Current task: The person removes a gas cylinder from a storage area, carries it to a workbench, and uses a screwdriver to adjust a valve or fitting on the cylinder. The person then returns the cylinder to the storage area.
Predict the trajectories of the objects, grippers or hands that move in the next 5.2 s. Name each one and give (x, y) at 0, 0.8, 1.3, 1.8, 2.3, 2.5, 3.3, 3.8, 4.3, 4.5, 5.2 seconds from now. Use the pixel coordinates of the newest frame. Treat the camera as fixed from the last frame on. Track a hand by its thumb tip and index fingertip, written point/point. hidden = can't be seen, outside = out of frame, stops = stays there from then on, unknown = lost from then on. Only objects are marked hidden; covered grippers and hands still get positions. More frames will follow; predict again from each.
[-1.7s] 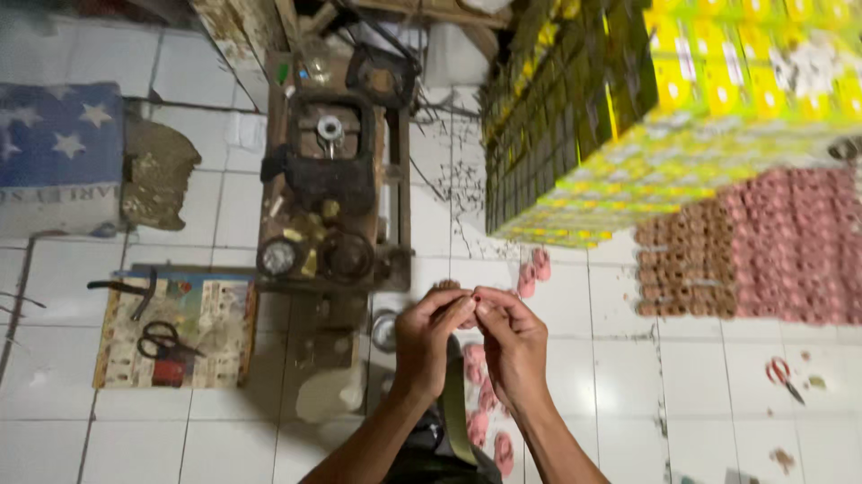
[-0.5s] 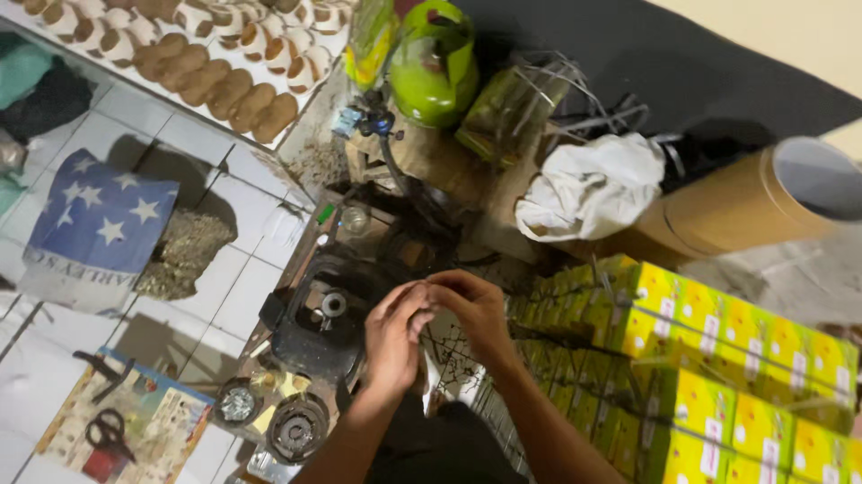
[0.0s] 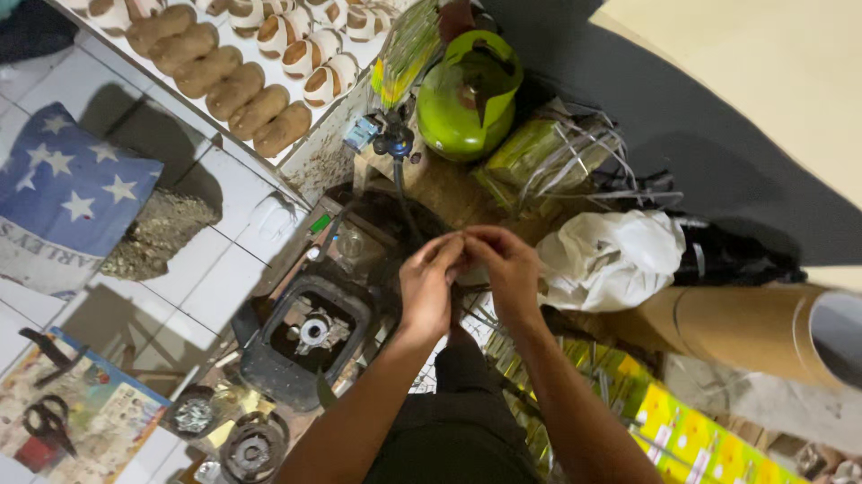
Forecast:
left hand: (454, 244)/(458, 236) (473, 137)/(474, 135) (475, 145)/(477, 144) (470, 157)/(472, 155) (469, 157)/(472, 153) (477, 127)/(472, 113) (477, 123)/(480, 106) (476, 121)/(476, 101) (475, 123)/(474, 98) (475, 114)/(475, 95) (475, 123)/(471, 97)
right hand: (474, 242)/(471, 234) (483, 88)/(484, 85) (475, 93)/(477, 90) (480, 94)/(480, 94) (481, 96)/(482, 93) (481, 93)/(480, 92) (482, 94)/(482, 92) (479, 98)/(481, 96) (479, 91)/(481, 100) (477, 86)/(476, 86) (483, 95)/(481, 100)

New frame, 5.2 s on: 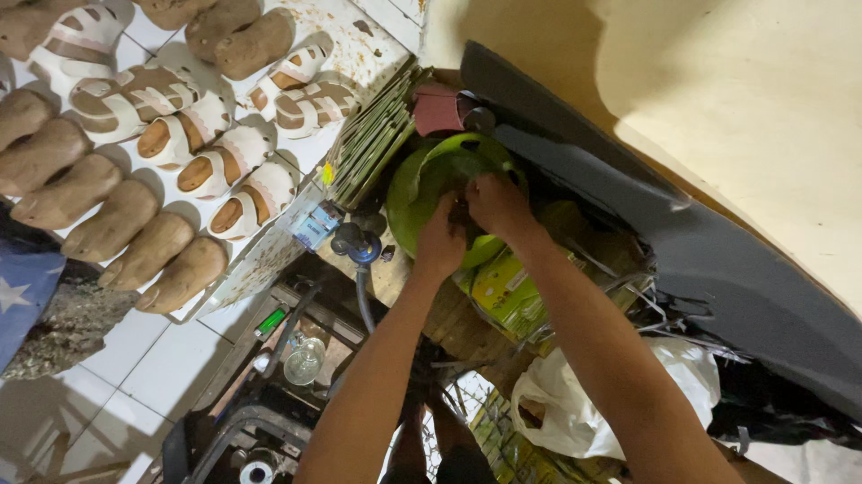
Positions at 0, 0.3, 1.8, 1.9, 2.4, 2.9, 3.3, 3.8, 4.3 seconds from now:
left hand: (459, 224)/(455, 186) (459, 216)/(458, 186) (456, 221)/(457, 198) (450, 222)/(452, 199) (441, 239)/(444, 218) (435, 245)/(447, 221) (441, 238)/(448, 222) (411, 245)/(417, 230) (369, 255)/(346, 253)
right hand: (470, 189)/(469, 191) (458, 187)/(462, 188) (492, 199)/(477, 191) (490, 211)/(473, 198) (479, 218)/(470, 202) (492, 215)/(470, 203) (478, 216)/(462, 185) (480, 216)/(472, 186) (475, 207)/(468, 190)

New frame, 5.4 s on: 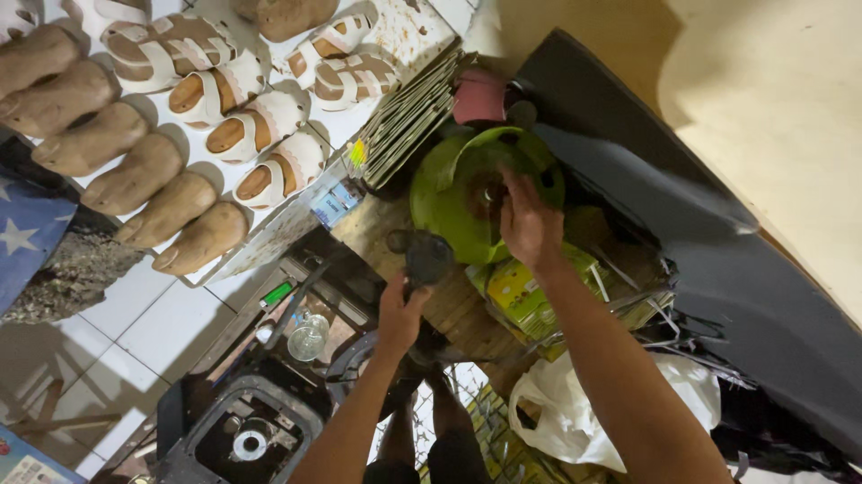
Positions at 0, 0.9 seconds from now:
black and blue gas regulator with hose: (426, 257) (507, 174)
left hand: (426, 284)/(421, 270) (502, 200)/(485, 191)
right hand: (509, 200)/(503, 165) (531, 192)/(526, 156)

